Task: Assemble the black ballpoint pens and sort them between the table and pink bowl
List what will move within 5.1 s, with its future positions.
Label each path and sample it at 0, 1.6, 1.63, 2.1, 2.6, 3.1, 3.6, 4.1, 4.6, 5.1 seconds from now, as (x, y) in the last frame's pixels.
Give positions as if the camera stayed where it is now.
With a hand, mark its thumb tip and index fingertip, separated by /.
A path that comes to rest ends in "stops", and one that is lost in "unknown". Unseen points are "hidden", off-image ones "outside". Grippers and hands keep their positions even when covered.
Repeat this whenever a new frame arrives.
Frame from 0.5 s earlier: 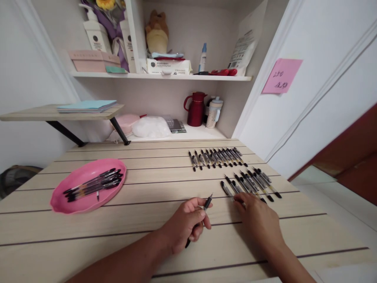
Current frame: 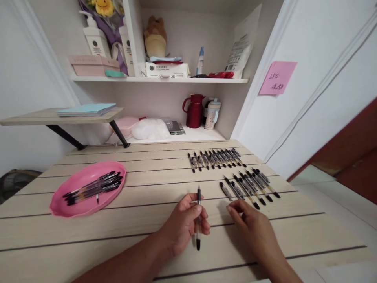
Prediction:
black ballpoint pen: (199, 218) (225, 194) stops
black ballpoint pen: hidden hidden hidden hidden (104, 174) (187, 201) (185, 212) (183, 212) (183, 214) (186, 214)
clear and black pen cap: hidden hidden hidden hidden (114, 162) (193, 189) (203, 182) (225, 171) (209, 186) (205, 190)
right hand: (230, 209)/(229, 215) (230, 216)/(230, 220) (226, 219)/(227, 224) (208, 230)/(210, 237) (208, 231)/(209, 238) (191, 186)/(190, 194) (204, 178)/(199, 177) (225, 177)/(225, 171) (212, 193)/(213, 195) (201, 196)/(201, 200)

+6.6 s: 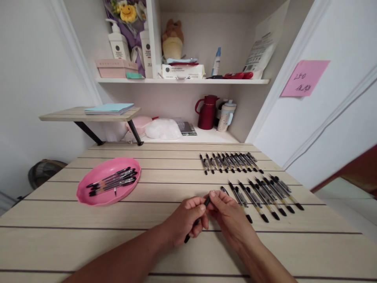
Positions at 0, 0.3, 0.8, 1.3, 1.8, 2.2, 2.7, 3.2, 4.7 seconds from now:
black ballpoint pen: (198, 219) (198, 218) (200, 218) (195, 216) (196, 216) (197, 214) (199, 207) (224, 202) (230, 203)
small metal pen tip: hidden (212, 192) (218, 187) (233, 206) (232, 206) hidden hidden hidden hidden
left hand: (206, 205)/(211, 211) (206, 205)/(209, 211) (208, 207)/(210, 212) (202, 202)/(206, 203) (203, 203)/(208, 205) (202, 201)/(206, 202) (200, 197)/(201, 194) (201, 197)/(204, 193) (203, 199)/(208, 197)
right hand: (214, 192)/(210, 197) (214, 192)/(210, 193) (219, 187)/(215, 186) (235, 209)/(239, 215) (236, 211)/(239, 217) (236, 212)/(239, 219) (210, 230)/(208, 228) (236, 221)/(233, 223) (236, 219)/(238, 223)

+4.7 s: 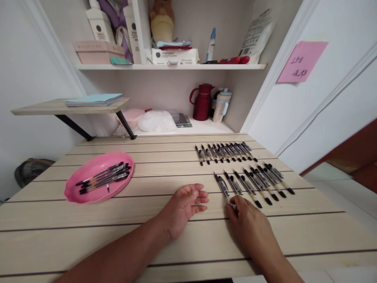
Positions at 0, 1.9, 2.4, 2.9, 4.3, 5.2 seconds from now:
black ballpoint pen: hidden hidden (107, 165) (177, 191) (177, 198) (178, 198)
clear and black pen cap: hidden hidden (119, 155) (184, 173) (208, 146) (191, 152)
left hand: (198, 191)/(203, 188) (111, 184)/(112, 184) (118, 168)/(117, 169) (186, 182)/(185, 181) (184, 187)/(188, 184) (185, 187)/(189, 185)
right hand: (231, 207)/(232, 211) (209, 222)/(210, 227) (208, 223)/(211, 230) (182, 165)/(180, 171) (206, 151)/(206, 148) (192, 156)/(192, 154)

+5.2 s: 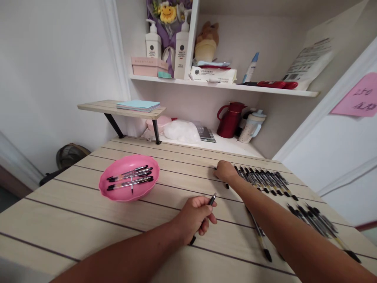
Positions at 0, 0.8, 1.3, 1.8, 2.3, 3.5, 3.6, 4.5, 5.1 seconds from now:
small metal pen tip: (214, 195) (209, 187) hidden hidden hidden hidden (212, 185) hidden hidden
left hand: (213, 208)/(216, 206) (211, 198)/(210, 201) (212, 199)/(209, 204) (209, 195)/(207, 204) (211, 197)/(208, 203) (209, 197)/(209, 203) stops
right hand: (217, 173)/(217, 170) (209, 182)/(210, 192) (209, 185)/(208, 195) (209, 185)/(208, 195) (208, 186)/(205, 195) (209, 187)/(206, 191) (212, 184)/(209, 186) (220, 182)/(222, 184) (219, 177)/(223, 181)

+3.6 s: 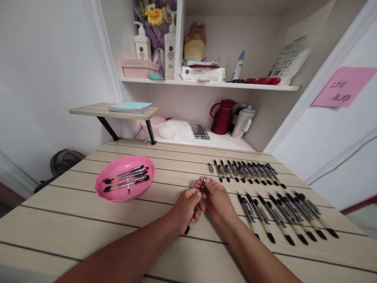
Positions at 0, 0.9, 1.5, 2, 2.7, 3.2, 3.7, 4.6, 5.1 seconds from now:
black ballpoint pen: (195, 209) (195, 209) (195, 208) (195, 209) (195, 209) (195, 210) (194, 209) (188, 193) (188, 190)
left hand: (203, 192)/(204, 198) (202, 193)/(205, 197) (202, 193)/(205, 197) (201, 192)/(205, 197) (202, 193)/(205, 197) (201, 193)/(205, 198) (202, 193)/(205, 197) (189, 179)/(188, 182) (190, 179)/(187, 180)
right hand: (205, 179)/(202, 181) (214, 177)/(217, 179) (213, 172)/(217, 176) (213, 173)/(216, 175) (213, 174)/(218, 176) (216, 176)/(219, 178) (216, 175)/(219, 177) (194, 208)/(199, 218) (194, 203)/(194, 207)

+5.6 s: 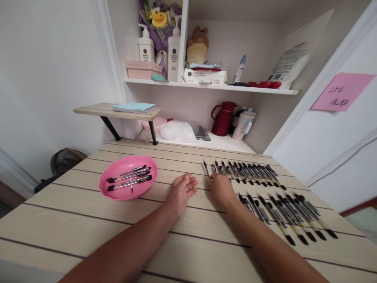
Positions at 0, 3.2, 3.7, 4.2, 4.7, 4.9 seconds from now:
black ballpoint pen: (207, 172) (219, 170) stops
black ballpoint pen: hidden (212, 211) (212, 210) (215, 213) (223, 221) (217, 219)
clear and black pen cap: hidden (220, 184) (222, 184) (220, 195) (236, 186) (237, 181)
left hand: (189, 176)/(190, 175) (227, 199)/(221, 201) (226, 200)/(221, 204) (229, 205)/(228, 207) (238, 219)/(233, 206) (229, 210)/(228, 202)
right hand: (212, 181)/(211, 183) (220, 184)/(210, 189) unknown

